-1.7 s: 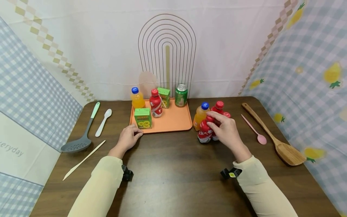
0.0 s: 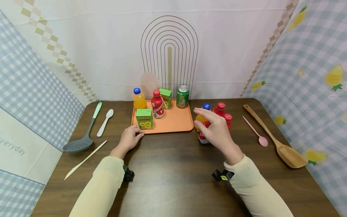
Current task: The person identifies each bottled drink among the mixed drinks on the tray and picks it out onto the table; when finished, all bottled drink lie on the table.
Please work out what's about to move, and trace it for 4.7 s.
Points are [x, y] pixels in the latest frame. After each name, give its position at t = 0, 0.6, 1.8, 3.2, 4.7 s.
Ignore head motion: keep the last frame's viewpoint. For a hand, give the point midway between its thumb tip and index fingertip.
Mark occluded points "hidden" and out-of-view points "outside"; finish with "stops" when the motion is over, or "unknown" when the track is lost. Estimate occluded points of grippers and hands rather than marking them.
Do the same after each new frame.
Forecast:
red drink bottle with red cap: [157, 104] [157, 104] [158, 105] [163, 110] [197, 142]
right hand: [195, 116] [163, 108] [156, 93] [162, 97] [201, 130]

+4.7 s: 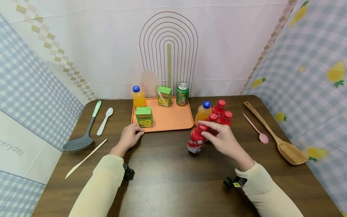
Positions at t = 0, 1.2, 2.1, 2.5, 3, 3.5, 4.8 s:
red drink bottle with red cap: [197, 140] [211, 142] [213, 141] [212, 141] [212, 141] [215, 135] [215, 135]
right hand: [201, 128] [216, 132] [217, 132] [217, 133] [217, 133] [213, 129] [137, 97]

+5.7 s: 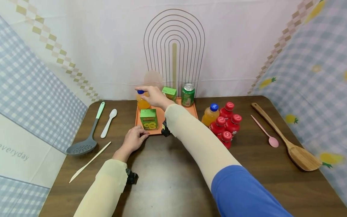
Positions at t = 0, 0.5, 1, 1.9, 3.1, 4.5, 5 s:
orange soda bottle with blue cap: [143, 102] [145, 102] [152, 104] [164, 110] [171, 114] [191, 152] [223, 166]
left hand: [150, 135] [151, 134] [150, 134] [151, 134] [158, 133] stops
right hand: [139, 93] [141, 91] [148, 93] [162, 96] [168, 100] [194, 139] [233, 155]

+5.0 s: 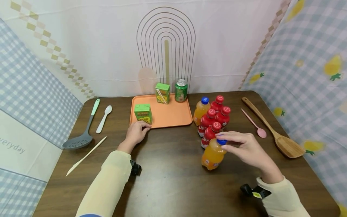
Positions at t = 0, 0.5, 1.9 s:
orange soda bottle with blue cap: [214, 155] [232, 145] [227, 136]
right hand: [221, 143] [239, 134] [232, 127]

